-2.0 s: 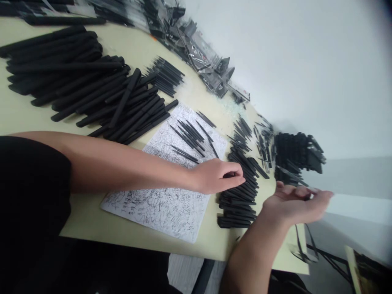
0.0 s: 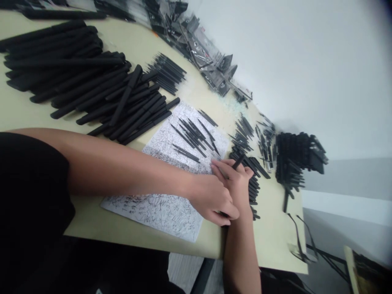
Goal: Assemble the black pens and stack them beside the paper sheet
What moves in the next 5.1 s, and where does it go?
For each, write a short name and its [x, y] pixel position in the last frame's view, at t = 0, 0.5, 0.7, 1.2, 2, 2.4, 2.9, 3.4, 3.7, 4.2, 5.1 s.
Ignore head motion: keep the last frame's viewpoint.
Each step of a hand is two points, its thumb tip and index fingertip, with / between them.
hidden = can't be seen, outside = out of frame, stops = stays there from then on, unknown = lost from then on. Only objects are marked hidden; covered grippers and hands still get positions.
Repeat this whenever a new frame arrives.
black pen barrel: [238, 163] [237, 164] [237, 164] [260, 167] [301, 187] hidden hidden hidden hidden [306, 191] [299, 187]
small black pen cap: [224, 215] [223, 216] [223, 216] [228, 205] [232, 170] [232, 169] [232, 169] [232, 169] [232, 173] stops
thin pen refill: [186, 152] [186, 152] [186, 152] [217, 156] [277, 164] [273, 170] [270, 174] [271, 176] [270, 177] [257, 173] [257, 179]
left hand: [230, 223]/[218, 217] [228, 223]/[216, 216] [229, 223]/[217, 216] [236, 215]/[226, 213] [244, 175]/[243, 180] [245, 174]/[242, 179] [245, 174]/[241, 178] [245, 174]/[242, 179] [242, 179]/[241, 184] stops
right hand: [215, 166]/[212, 163] [212, 169]/[210, 170] [213, 168]/[211, 169] [230, 164]/[230, 164] [284, 173]/[301, 177] [300, 180]/[319, 186] [302, 182]/[317, 187] [300, 181]/[311, 186] [295, 179]/[312, 181] [281, 174]/[288, 178] [314, 195]/[282, 165]

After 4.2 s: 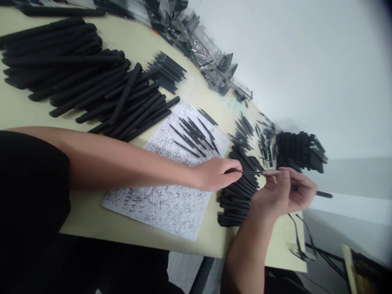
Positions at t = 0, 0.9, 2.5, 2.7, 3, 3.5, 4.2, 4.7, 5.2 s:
black pen barrel: [306, 190] [299, 186] [258, 173] [258, 173] [258, 173] [261, 171] [246, 163] [254, 166] [254, 167]
right hand: [281, 173]/[288, 177] [314, 194]/[283, 165] [231, 181]/[243, 150] [232, 181]/[243, 151] [232, 181]/[244, 149] [234, 175]/[247, 149] [234, 168]/[253, 147] [236, 165]/[257, 145] [236, 164]/[258, 145]

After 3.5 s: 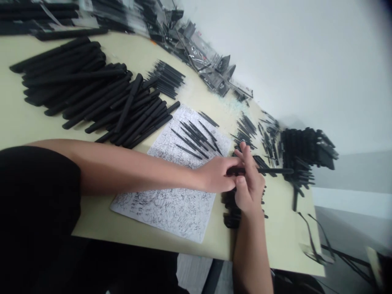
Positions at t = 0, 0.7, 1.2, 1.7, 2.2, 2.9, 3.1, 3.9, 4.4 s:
black pen barrel: [265, 171] [249, 162] [258, 165] [258, 166] [261, 168] [272, 171] [277, 173] [279, 176] [280, 177]
left hand: [237, 179]/[248, 174] [243, 169]/[243, 168] [241, 167]/[241, 165] [241, 173]/[238, 167] [244, 172]/[246, 166] [245, 176]/[249, 167] [252, 173]/[250, 175] [246, 178]/[245, 175] [246, 179]/[245, 177]
right hand: [237, 175]/[248, 149] [237, 168]/[255, 146] [239, 165]/[259, 144] [239, 164]/[260, 145] [241, 164]/[265, 145] [250, 167]/[283, 148] [252, 167]/[288, 150] [256, 170]/[293, 153] [259, 171]/[298, 154]

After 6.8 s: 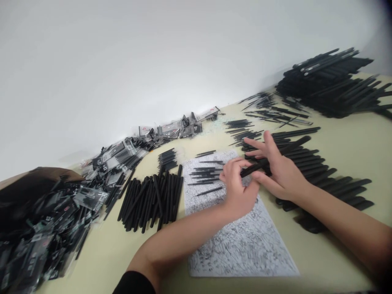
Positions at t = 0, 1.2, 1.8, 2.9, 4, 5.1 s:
black pen barrel: [269, 157] hidden [109, 218] hidden hidden [231, 275]
bunch of thin pen refills: [206, 173] [206, 173] [206, 173] [206, 173] [211, 161] [203, 155]
left hand: [258, 173]/[252, 167] [254, 168]/[250, 171] [104, 209]/[103, 211] [193, 191]/[193, 179] [222, 173]/[218, 162] [215, 163]/[209, 152]
right hand: [251, 173]/[268, 132] [252, 175]/[268, 129] [246, 176]/[261, 131] [263, 160]/[267, 132] [263, 153]/[269, 130] [261, 153]/[264, 132]

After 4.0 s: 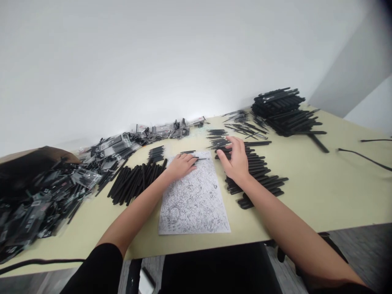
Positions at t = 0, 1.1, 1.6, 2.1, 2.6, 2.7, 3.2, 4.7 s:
bunch of thin pen refills: [191, 159] [187, 154] [188, 151] [188, 150] [189, 149] [189, 150] [189, 150] [182, 147]
left hand: [197, 167]/[196, 160] [194, 160]/[191, 152] [193, 157]/[191, 151] [193, 153]/[190, 151] [193, 153]/[191, 151] [193, 153]/[191, 150] [192, 152]/[192, 152] [187, 140]/[184, 140]

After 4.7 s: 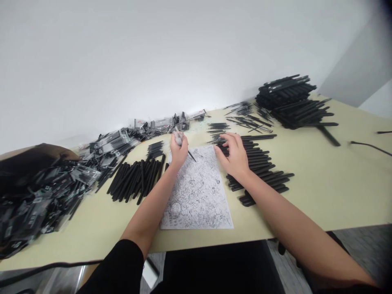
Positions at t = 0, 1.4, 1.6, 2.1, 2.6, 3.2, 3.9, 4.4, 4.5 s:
bunch of thin pen refills: [180, 142] [189, 143] [186, 138] [158, 145] [160, 148] [155, 148] stops
left hand: [185, 135]/[182, 135] [199, 139]/[192, 147] [196, 135]/[187, 143] [167, 143]/[163, 140] [167, 146]/[164, 143] [170, 148]/[166, 137] [190, 147]/[187, 135] [225, 134]/[221, 123] [229, 136]/[225, 122]
right hand: [216, 148]/[219, 136] [216, 148]/[218, 138] [216, 149]/[218, 138] [216, 149]/[217, 139] [216, 148]/[217, 140] [216, 148]/[218, 139] [212, 152]/[215, 156] [205, 162]/[212, 165] [204, 162]/[212, 165]

